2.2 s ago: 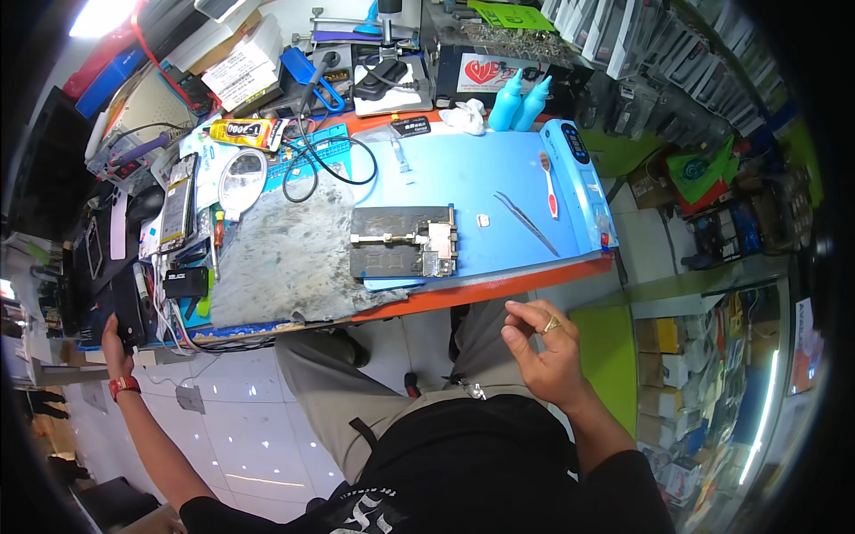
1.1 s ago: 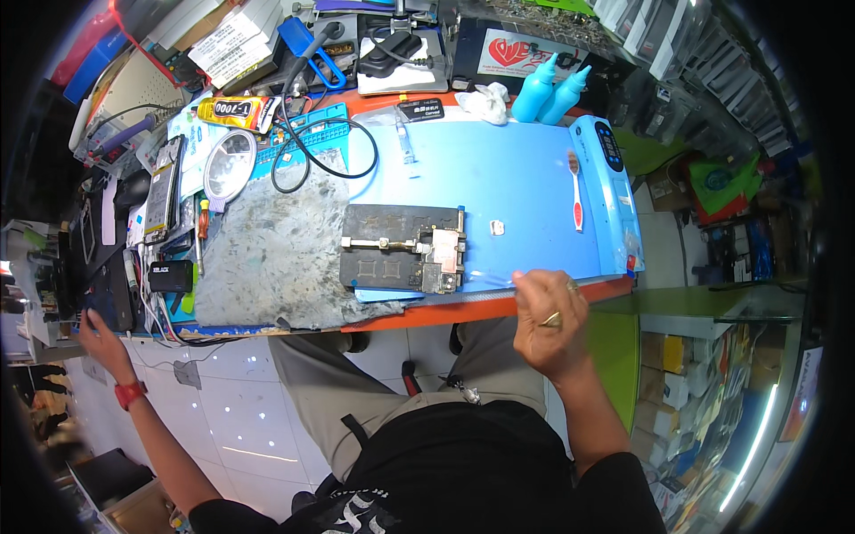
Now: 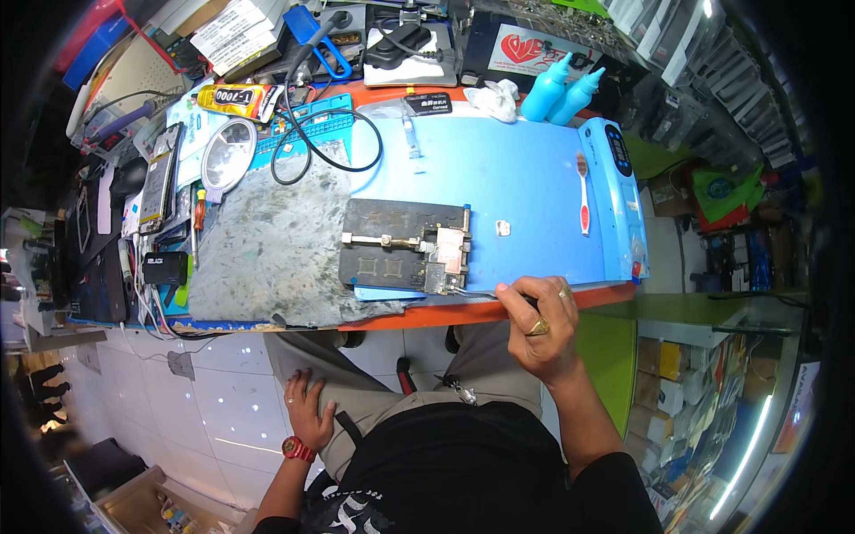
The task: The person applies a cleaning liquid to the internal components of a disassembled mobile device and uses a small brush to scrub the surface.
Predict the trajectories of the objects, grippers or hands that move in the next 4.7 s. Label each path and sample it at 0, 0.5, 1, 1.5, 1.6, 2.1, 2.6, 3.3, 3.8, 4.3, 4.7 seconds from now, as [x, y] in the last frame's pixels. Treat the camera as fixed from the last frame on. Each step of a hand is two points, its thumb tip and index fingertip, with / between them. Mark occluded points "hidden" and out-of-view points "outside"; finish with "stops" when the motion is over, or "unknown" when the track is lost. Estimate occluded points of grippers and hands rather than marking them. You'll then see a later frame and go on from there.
curved metal tweezers: [493, 295] [492, 293] [492, 294] [507, 288] [521, 280] [534, 269] [511, 287] [494, 289] stops
right hand: [511, 301]/[496, 288] [511, 301]/[495, 285] [511, 302]/[496, 287] [520, 297]/[510, 281] [532, 290]/[525, 273] [544, 275]/[538, 260] [517, 294]/[514, 281] [502, 295]/[499, 280] stops

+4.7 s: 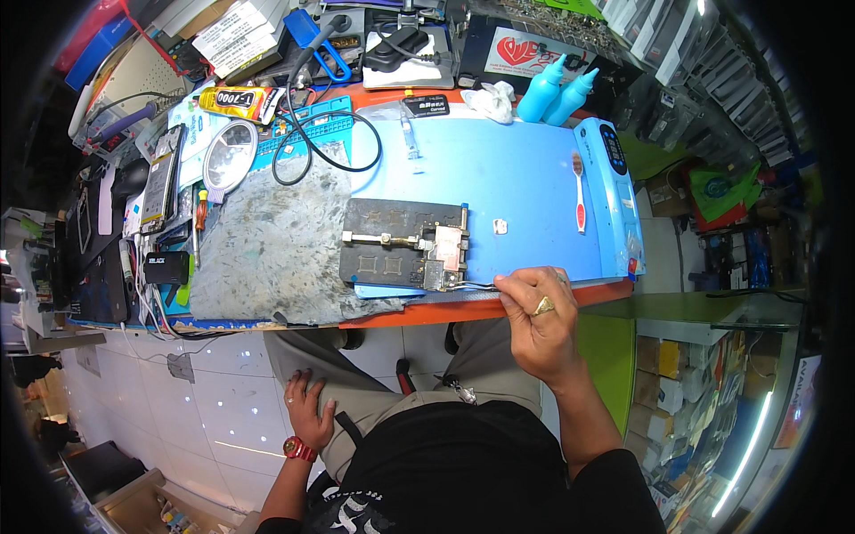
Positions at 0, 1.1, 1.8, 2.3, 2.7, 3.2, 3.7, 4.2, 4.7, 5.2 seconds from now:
curved metal tweezers: [493, 287] [505, 303] [521, 290] [495, 282] [495, 281] [495, 281] [503, 282] [516, 292] [519, 293] [516, 300]
right hand: [502, 295]/[498, 281] [520, 311]/[511, 298] [535, 300]/[527, 284] [503, 290]/[499, 273] [503, 289]/[499, 272] [503, 291]/[499, 272] [508, 292]/[505, 275] [527, 303]/[523, 286] [546, 313]/[524, 284] [533, 323]/[523, 293]

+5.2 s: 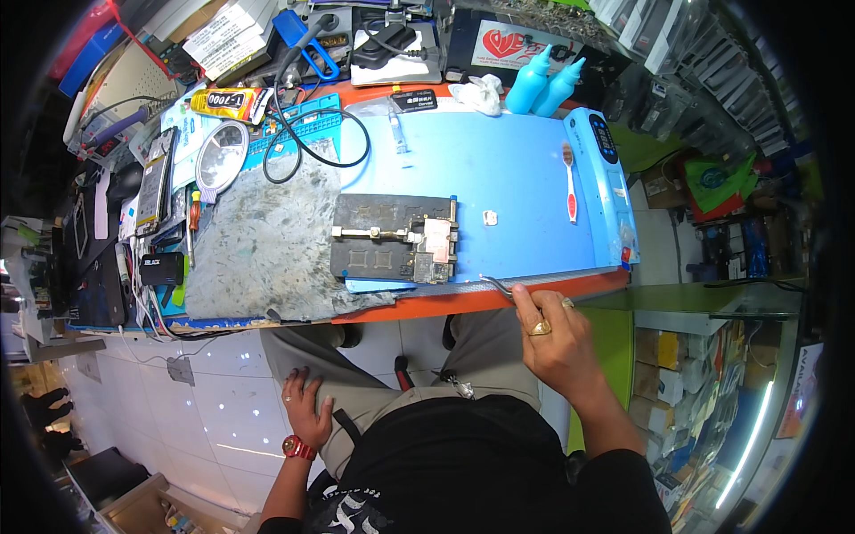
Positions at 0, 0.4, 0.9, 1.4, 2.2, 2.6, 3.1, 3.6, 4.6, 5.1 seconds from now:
curved metal tweezers: [509, 292] [513, 294] [511, 292] [510, 287] [526, 281] [541, 218] [534, 221] stops
blue squeeze bottle with needle tip: [529, 84] [529, 84] [529, 84] [529, 84] [529, 84] [529, 84] [529, 84] [532, 77] [580, 221] [600, 248]
right hand: [528, 315]/[516, 285] [514, 305]/[519, 288] [515, 303]/[513, 283] [495, 287]/[513, 285] [513, 284]/[529, 276] [546, 231]/[544, 218] [549, 102]/[563, 101] [523, 66]/[544, 66] [570, 243]/[583, 177] [623, 275]/[604, 213]

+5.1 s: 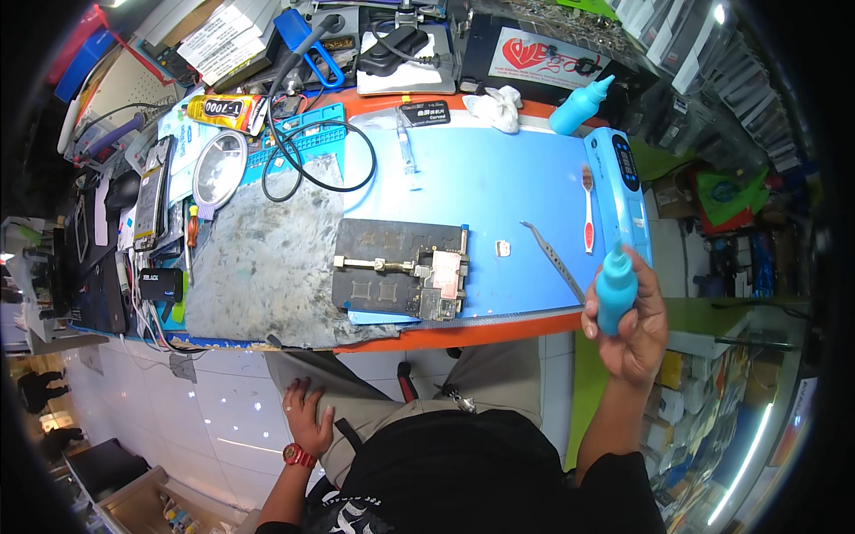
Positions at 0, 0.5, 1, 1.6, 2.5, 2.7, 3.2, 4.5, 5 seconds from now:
blue squeeze bottle with needle tip: [616, 290] [602, 281] [574, 279] [558, 277] [559, 283] [556, 285] [557, 285] [571, 159] [553, 169]
right hand: [636, 317]/[622, 245] [625, 291]/[612, 246] [598, 287]/[584, 249] [562, 290]/[574, 246] [555, 299]/[574, 253] [557, 297]/[566, 256] [554, 301]/[572, 253] [543, 171]/[570, 141] [593, 220]/[594, 198]

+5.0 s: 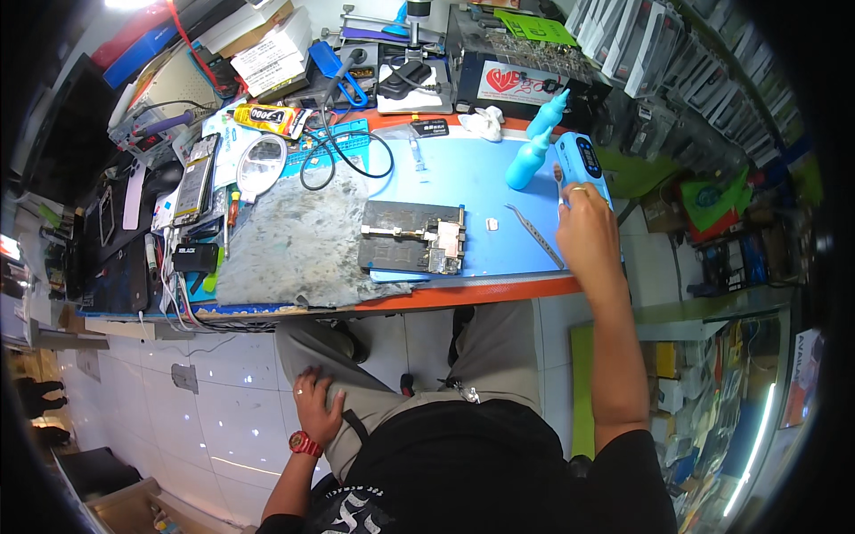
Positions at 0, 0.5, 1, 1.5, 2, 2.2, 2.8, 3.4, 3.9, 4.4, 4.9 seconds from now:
white and red toothbrush: [561, 196] [560, 195] [565, 223] [526, 276] [475, 293] [476, 292] [478, 339] [500, 302] [462, 286] [468, 276] [535, 309]
left hand: [341, 394]/[331, 377] [365, 344]/[346, 319] [375, 289]/[363, 265] [374, 282]/[363, 262] [383, 277]/[366, 262] [382, 277]/[366, 265] [377, 280]/[361, 263] [395, 282]/[388, 201] [389, 294]/[366, 217] [388, 300]/[372, 213] [382, 290]/[389, 211]
right hand: [567, 207]/[567, 190] [569, 213]/[567, 209] [581, 242]/[578, 227] [533, 284]/[528, 279] [482, 288]/[482, 299] [482, 291]/[484, 302] [482, 342]/[485, 342] [498, 315]/[496, 313] [463, 302]/[468, 301] [462, 293]/[470, 298] [529, 321]/[531, 320]

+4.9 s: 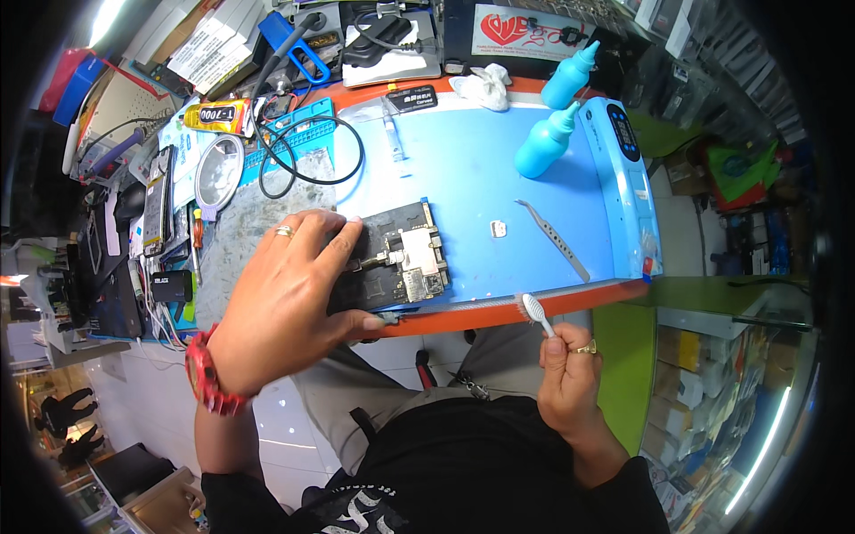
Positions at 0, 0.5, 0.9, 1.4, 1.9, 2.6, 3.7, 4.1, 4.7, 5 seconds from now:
blue squeeze bottle with needle tip: [544, 144] [542, 138] [346, 257] [344, 293] [343, 295] [341, 293] [346, 295] stops
white and red toothbrush: [549, 330] [584, 338] [575, 326] [486, 301] [471, 314] [461, 300] [459, 296] [474, 320] [465, 313] [460, 304]
left hand: [362, 316]/[359, 220] [557, 167]/[533, 122] [344, 280]/[343, 229] [307, 305]/[323, 266] [304, 305]/[325, 268] [305, 301]/[324, 266] [309, 303]/[326, 269] [314, 301]/[330, 268] [310, 302]/[325, 274] [311, 303]/[327, 276]
right hand: [543, 339]/[545, 337] [580, 345]/[573, 345] [570, 334]/[567, 331] [487, 310]/[494, 307] [469, 320]/[478, 320] [466, 319]/[473, 322] [462, 321]/[468, 324] [470, 323]/[478, 327] [462, 328]/[471, 327] [460, 322]/[470, 326]

